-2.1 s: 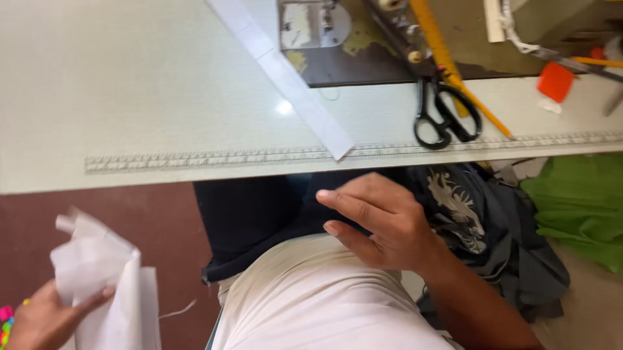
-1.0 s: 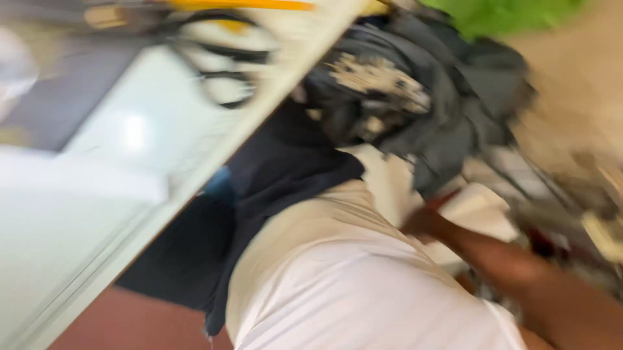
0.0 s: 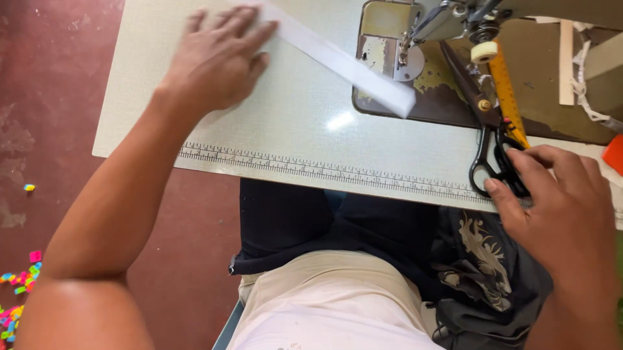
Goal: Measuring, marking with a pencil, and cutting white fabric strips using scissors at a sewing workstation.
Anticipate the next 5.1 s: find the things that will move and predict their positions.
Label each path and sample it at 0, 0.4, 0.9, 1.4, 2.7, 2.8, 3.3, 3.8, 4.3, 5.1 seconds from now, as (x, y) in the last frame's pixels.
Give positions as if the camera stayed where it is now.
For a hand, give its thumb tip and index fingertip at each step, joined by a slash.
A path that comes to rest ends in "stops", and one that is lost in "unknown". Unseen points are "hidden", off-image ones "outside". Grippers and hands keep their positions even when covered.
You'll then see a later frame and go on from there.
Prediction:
long white fabric strip: (316, 49) (255, 68) (249, 125) (267, 141) (315, 146) (316, 146) (314, 148) (312, 147) (309, 147) (298, 139)
black tailor's scissors: (488, 117) (499, 123) (522, 196) (498, 240) (386, 272) (386, 272) (388, 275) (388, 273) (386, 272) (382, 273)
left hand: (272, 52)/(277, 17) (236, 91)/(245, 89) (209, 162)/(202, 152) (279, 211)/(276, 186) (334, 204)/(320, 166) (334, 205)/(320, 167) (335, 208)/(320, 170) (336, 210)/(318, 170) (334, 209)/(317, 170) (324, 197)/(304, 150)
right hand: (494, 179)/(512, 150) (510, 191)/(518, 159) (516, 255)/(521, 250) (495, 290)/(463, 291) (353, 342)/(371, 323) (353, 341)/(373, 324) (350, 338)/(378, 324) stops

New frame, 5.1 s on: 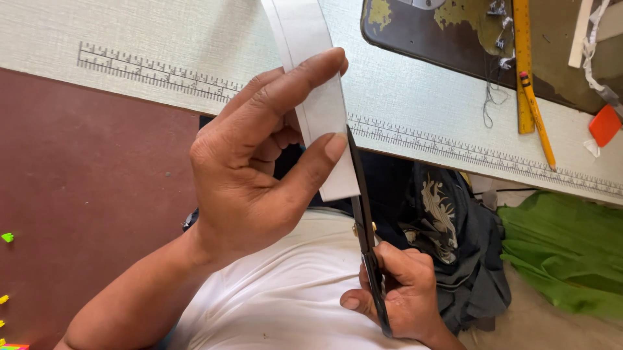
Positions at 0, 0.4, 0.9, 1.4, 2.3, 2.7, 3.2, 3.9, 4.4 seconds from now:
long white fabric strip: (307, 44) (317, 56) (318, 64) (319, 64) (318, 65) (321, 70) (305, 48) (321, 70) (329, 117)
left hand: (345, 132)/(326, 54) (353, 154)/(339, 77) (357, 159)/(343, 92) (358, 162)/(340, 90) (351, 150)/(335, 87) (359, 165)/(340, 95) (340, 134)/(319, 60) (352, 151)/(338, 94) (347, 147)/(322, 70)
right hand: (344, 298)/(368, 287) (356, 313)/(365, 287) (349, 304)/(369, 283) (346, 297)/(366, 283) stops

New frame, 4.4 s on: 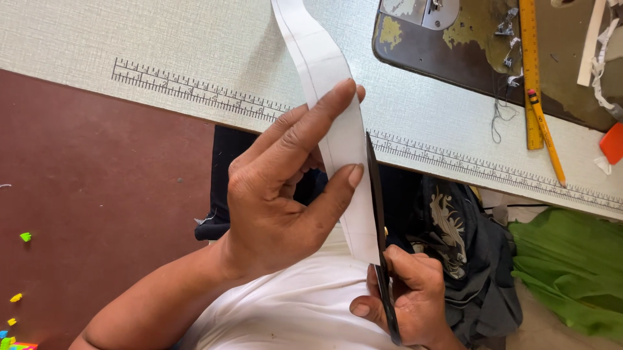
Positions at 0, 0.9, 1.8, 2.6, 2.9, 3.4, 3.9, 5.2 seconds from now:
long white fabric strip: (343, 131) (345, 102) (342, 133) (344, 134) (333, 118) (344, 130) (355, 145) (348, 138)
left hand: (359, 160)/(338, 89) (369, 174)/(352, 113) (351, 158)/(327, 94) (359, 171)/(327, 91) (341, 146)/(307, 71) (351, 161)/(321, 97) (359, 175)/(337, 118) (352, 165)/(327, 96)
right hand: (354, 306)/(380, 294) (356, 301)/(376, 290) (352, 304)/(389, 291) (353, 305)/(383, 291) (352, 307)/(381, 290) (354, 305)/(387, 291) (353, 302)/(393, 292) (364, 317)/(384, 293)

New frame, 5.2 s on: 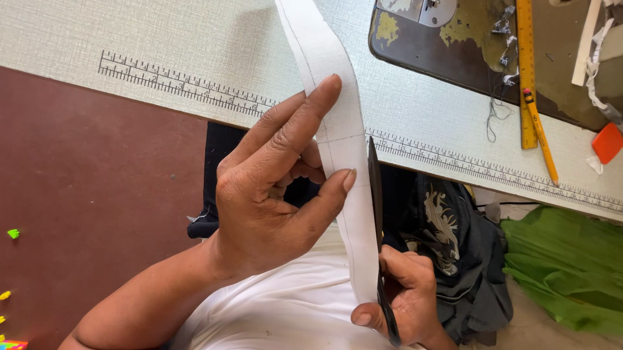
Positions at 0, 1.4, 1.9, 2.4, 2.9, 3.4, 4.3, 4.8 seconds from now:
long white fabric strip: (344, 136) (342, 142) (341, 141) (339, 144) (331, 144) (331, 133) stops
left hand: (348, 164)/(323, 92) (346, 167)/(324, 103) (344, 169)/(321, 106) (342, 169)/(319, 110) (347, 173)/(308, 93) (335, 162)/(309, 94) (340, 166)/(318, 104) (336, 161)/(313, 97)
right hand: (358, 316)/(378, 292) (360, 320)/(391, 294) (355, 311)/(392, 293) (353, 314)/(390, 293) (352, 312)/(388, 293) (353, 314)/(369, 291) stops

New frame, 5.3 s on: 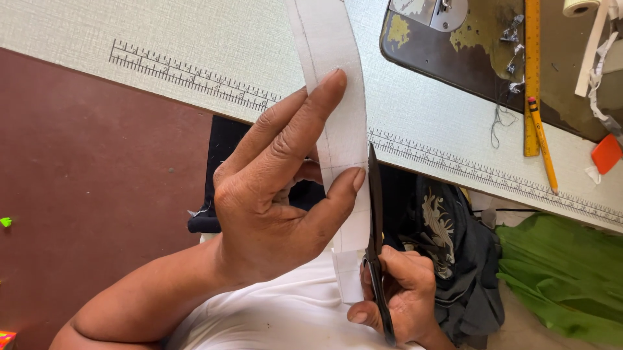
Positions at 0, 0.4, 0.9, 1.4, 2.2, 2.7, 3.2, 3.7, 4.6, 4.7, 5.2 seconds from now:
long white fabric strip: (346, 136) (344, 135) (344, 136) (342, 136) (349, 96) (352, 101) (360, 107) (375, 114) (276, 239) (279, 229) (262, 191)
black tailor's scissors: (376, 240) (375, 239) (374, 239) (372, 238) (380, 236) (381, 234) (384, 231) (389, 221) (396, 194) (395, 188) (392, 187)
left hand: (354, 159)/(327, 92) (354, 159)/(324, 94) (354, 165)/(327, 99) (355, 164)/(320, 101) (366, 183)/(341, 125) (371, 189)/(349, 135) (375, 196)/(359, 143) (379, 209)/(367, 152) (225, 204)/(244, 176) (219, 211)/(229, 174) (218, 209)/(198, 193)
right hand: (355, 317)/(370, 291) (351, 310)/(371, 291) (350, 312)/(371, 291) (349, 308)/(368, 291) (354, 309)/(367, 287) (356, 306)/(369, 285) (358, 305)/(368, 284) (366, 297)/(373, 278) (385, 243)/(377, 249) (374, 233)/(375, 251) (372, 228)/(375, 245)

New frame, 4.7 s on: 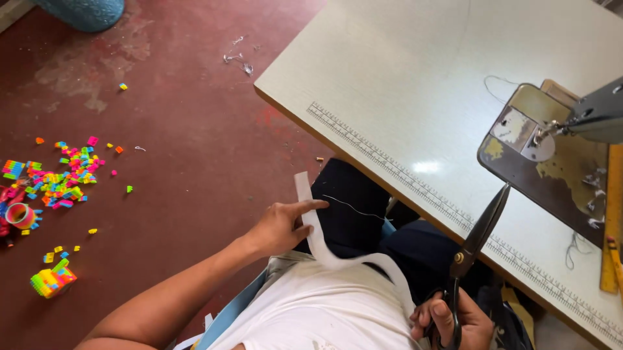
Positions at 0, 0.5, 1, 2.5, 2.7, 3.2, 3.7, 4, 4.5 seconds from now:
long white fabric strip: (346, 262) (339, 230) (332, 233) (468, 141) (465, 143) (458, 136) (457, 139) (458, 142) (460, 143)
black tailor's scissors: (461, 261) (457, 263) (456, 267) (439, 279) stops
left hand: (307, 228)/(326, 204) (302, 228)/(293, 211) (279, 234)/(281, 228) (453, 206)/(481, 170) (449, 209)/(480, 171) (445, 202)/(472, 163) (440, 210)/(471, 165) stops
right hand: (433, 292)/(427, 313) (430, 292)/(426, 312) (425, 292)/(425, 308) (422, 331)/(415, 331) stops

